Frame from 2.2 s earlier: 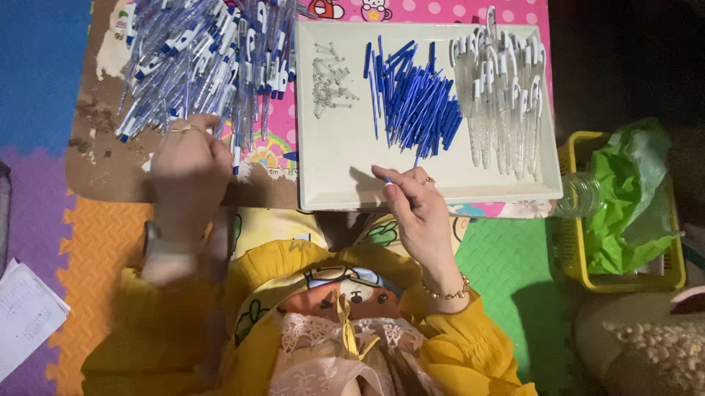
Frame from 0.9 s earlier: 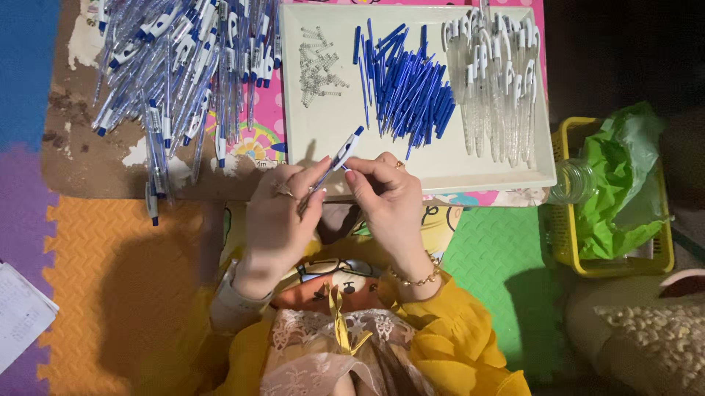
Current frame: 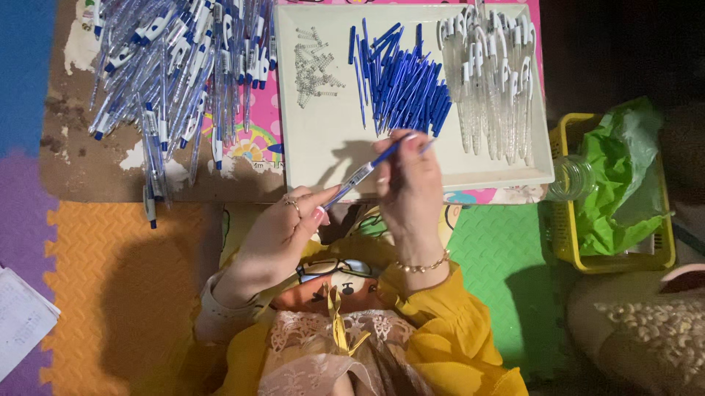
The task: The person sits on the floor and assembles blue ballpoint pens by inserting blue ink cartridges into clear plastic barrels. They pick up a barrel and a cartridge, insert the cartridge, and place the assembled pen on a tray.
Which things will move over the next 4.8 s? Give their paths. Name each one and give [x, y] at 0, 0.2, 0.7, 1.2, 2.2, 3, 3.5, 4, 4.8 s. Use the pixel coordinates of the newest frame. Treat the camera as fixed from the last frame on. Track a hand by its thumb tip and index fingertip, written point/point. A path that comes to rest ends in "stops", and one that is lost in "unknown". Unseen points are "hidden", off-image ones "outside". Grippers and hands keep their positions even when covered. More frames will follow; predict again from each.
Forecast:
clear pen barrel with white clip: [346, 188] [317, 183] [327, 152] [293, 124] [322, 112] [494, 105] hidden hidden hidden
thin blue poking stick: [427, 144] [455, 153] [411, 181] [422, 181] hidden hidden hidden [389, 145] [360, 163]
blue pen plunger: [386, 154] [419, 146] [382, 174] [409, 166] [443, 85] hidden hidden hidden hidden
left hand: [317, 208]/[341, 189] [303, 190]/[327, 173] [328, 131]/[304, 136] [267, 147]/[280, 126] [321, 130]/[318, 113] [316, 179]/[312, 155] [225, 187]/[216, 169] [199, 107]/[193, 88] [318, 186]/[325, 175]
right hand: [417, 138]/[396, 135] [435, 132]/[424, 128] [373, 172]/[364, 161] [394, 162]/[389, 161] [417, 93]/[430, 99] [480, 136]/[492, 127] [445, 137]/[446, 119] [399, 153]/[388, 138] [330, 203]/[320, 202]

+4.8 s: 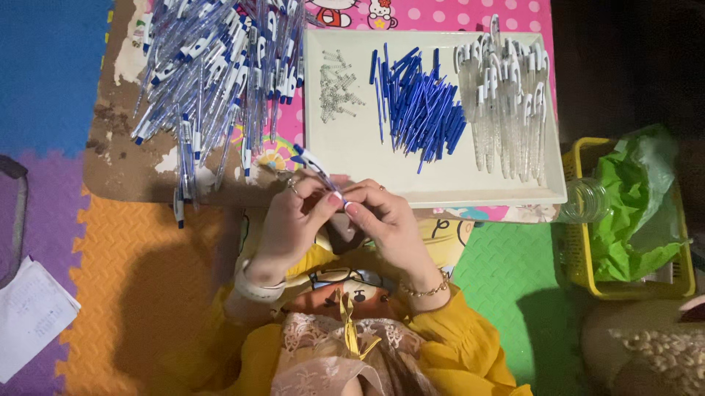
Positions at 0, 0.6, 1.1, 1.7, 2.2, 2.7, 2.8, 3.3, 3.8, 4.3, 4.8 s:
clear pen barrel with white clip: [326, 180] [341, 185] [343, 191] [343, 185] [369, 202] [351, 207] [345, 193] [343, 164] [274, 155] [346, 201] [317, 83]
thin blue poking stick: [378, 171] [354, 184] [353, 192] [362, 191] [441, 167] [468, 167] [456, 169] [423, 176] [453, 182] [446, 184] [485, 185]
blue ink cartridge: hidden hidden hidden hidden hidden hidden hidden [360, 166] [382, 163] [393, 178] [443, 171]
blue pen plunger: hidden hidden hidden hidden [408, 166] [444, 151] [419, 170] [397, 176] [431, 174] [423, 177] [467, 174]
left hand: [338, 191]/[345, 182] [346, 204]/[351, 168] [341, 206]/[343, 172] [340, 211]/[339, 177] [333, 220]/[356, 211] [319, 223]/[346, 224] [313, 205]/[327, 197] [310, 152]/[329, 156] [251, 178]/[254, 171] [365, 193]/[362, 192] [334, 102]/[328, 91]
right hand: [349, 207]/[339, 206] [358, 192]/[357, 181] [360, 194]/[355, 185] [365, 197]/[362, 186] [426, 157]/[413, 158] [471, 142]/[455, 135] [441, 147]/[421, 143] [389, 173]/[380, 167] [417, 168]/[412, 168] [408, 169]/[402, 167] [454, 161]/[451, 161]

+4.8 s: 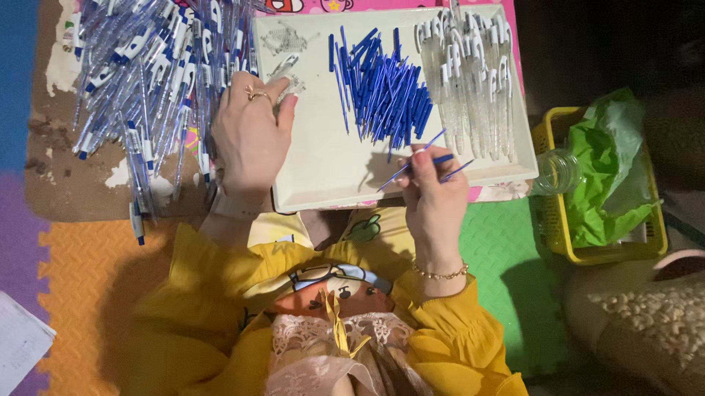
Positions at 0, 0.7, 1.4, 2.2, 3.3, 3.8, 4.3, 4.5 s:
clear pen barrel with white clip: [271, 79] [357, 166] [476, 88] hidden hidden hidden hidden hidden
clear pen barrel with white clip: hidden hidden hidden hidden hidden hidden [263, 168] [282, 185]
thin blue poking stick: [455, 172] [396, 165] hidden hidden hidden hidden hidden hidden
blue ink cartridge: [412, 161] [360, 188] hidden hidden hidden hidden hidden hidden
blue pen plunger: [436, 162] [377, 164] [498, 57] hidden hidden hidden hidden hidden
left hand: [291, 98]/[283, 87] [344, 202]/[358, 191] [325, 190]/[339, 183] [312, 196]/[315, 185] [236, 74]/[214, 51] [213, 84]/[202, 58] [263, 167]/[260, 157] [276, 162]/[275, 151]
right hand: [421, 150]/[419, 150] [361, 173]/[354, 171] [472, 67]/[477, 75] [398, 61]/[412, 48] [368, 165]/[355, 160] [371, 167]/[357, 165] [362, 169]/[350, 143] [336, 203]/[322, 191]

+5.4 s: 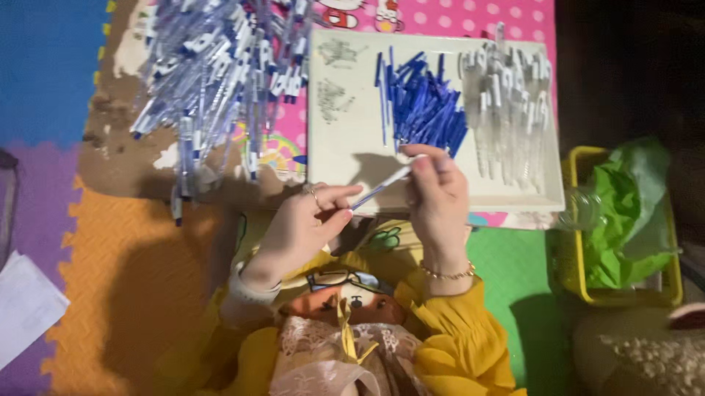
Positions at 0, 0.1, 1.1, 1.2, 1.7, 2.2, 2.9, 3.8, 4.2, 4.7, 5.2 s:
clear pen barrel with white clip: [374, 191] [365, 194] [356, 189] [354, 188] [355, 193] [349, 213] [319, 164] [338, 155] [310, 105] [332, 115] [477, 129]
thin blue poking stick: hidden [412, 164] hidden hidden [405, 188] [460, 174] [398, 161] [437, 187] [490, 152] hidden hidden
blue ink cartridge: hidden hidden hidden hidden hidden hidden hidden [378, 177] [456, 133] hidden hidden
blue pen plunger: hidden hidden hidden hidden hidden [447, 158] [367, 163] [408, 172] [465, 134] hidden hidden
left hand: [349, 218]/[357, 193] [354, 216]/[362, 198] [347, 207]/[346, 188] [345, 204]/[344, 187] [348, 212]/[348, 198] [337, 219]/[349, 216] [311, 160]/[308, 161] [345, 180]/[343, 180] [318, 130]/[318, 134] [329, 139]/[344, 127] [366, 197]/[369, 179]
right hand: [418, 158]/[406, 149] [392, 163]/[379, 153] [367, 196]/[368, 186] [367, 195]/[367, 185] [388, 186]/[380, 176] [470, 150]/[454, 143] [370, 153]/[349, 145] [395, 170]/[397, 154] [441, 135]/[451, 124] [462, 81]/[466, 65] [459, 150]/[455, 146]

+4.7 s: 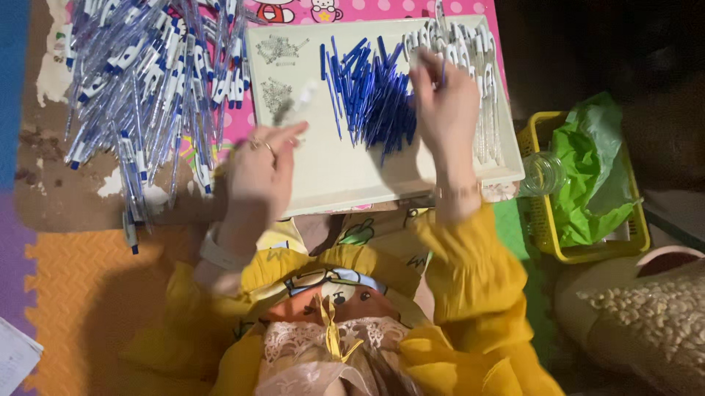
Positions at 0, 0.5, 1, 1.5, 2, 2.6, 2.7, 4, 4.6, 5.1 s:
clear pen barrel with white clip: [289, 117] [435, 114] hidden hidden hidden hidden hidden hidden hidden hidden
clear pen barrel with white clip: hidden hidden hidden hidden hidden hidden hidden [249, 151] [296, 176] [312, 189]
thin blue poking stick: hidden hidden hidden hidden hidden hidden hidden hidden [314, 165] [325, 183]
left hand: [288, 141]/[303, 127] [335, 195]/[336, 176] [313, 151]/[304, 118] [296, 198]/[293, 195] [292, 116]/[287, 120] [288, 99]/[287, 90] [279, 99]/[279, 91] [245, 177]/[235, 147] [295, 200]/[295, 174] [302, 212]/[312, 189]
right hand: [416, 67]/[419, 50] [421, 137]/[417, 133] [465, 89]/[479, 80] [364, 174]/[361, 166] [373, 174]/[367, 170] [373, 176]/[366, 171] [373, 177]/[366, 171] [307, 108]/[313, 105] [320, 169]/[315, 160] [327, 185]/[324, 177]

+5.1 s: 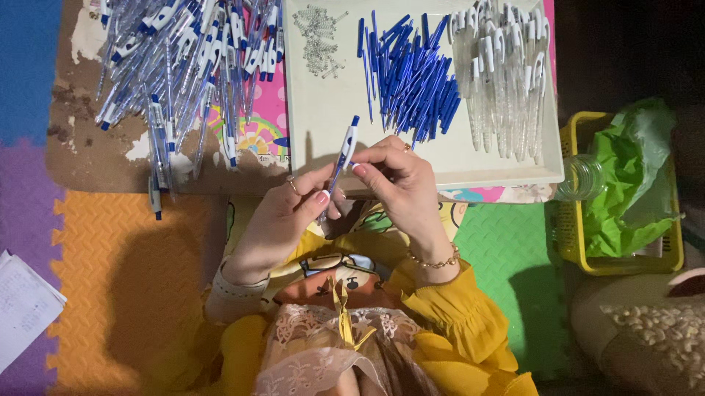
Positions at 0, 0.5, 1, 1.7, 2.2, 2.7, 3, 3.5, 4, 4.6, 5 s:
clear pen barrel with white clip: [338, 168] [341, 169] [344, 193] [329, 186] [321, 185] [314, 105] [288, 69] [323, 96] [360, 129] [445, 113] hidden
thin blue poking stick: [352, 164] [379, 156] [406, 149] [479, 154] [461, 152] [466, 147] [477, 152] [441, 157] hidden hidden hidden
blue ink cartridge: hidden hidden hidden [375, 156] [394, 151] [410, 150] [422, 155] [392, 176] hidden hidden hidden
blue pen plunger: hidden hidden hidden [454, 139] [440, 144] [445, 142] [457, 148] [424, 157] [475, 81] hidden hidden
left hand: [326, 192]/[337, 168] [327, 198]/[336, 169] [341, 206]/[347, 175] [307, 198]/[324, 185] [299, 197]/[317, 180] [308, 113]/[310, 103] [294, 63]/[267, 62] [299, 94]/[307, 73] [349, 153]/[349, 129] [385, 177]/[387, 141] [376, 174]/[384, 158]
right hand: [355, 166]/[352, 157] [354, 171]/[353, 164] [377, 148]/[379, 148] [486, 126]/[463, 114] [428, 133]/[421, 133] [429, 131]/[425, 134] [442, 139]/[433, 136] [403, 153]/[395, 155] [439, 82]/[441, 79] [438, 129]/[437, 129] [518, 72]/[528, 64]

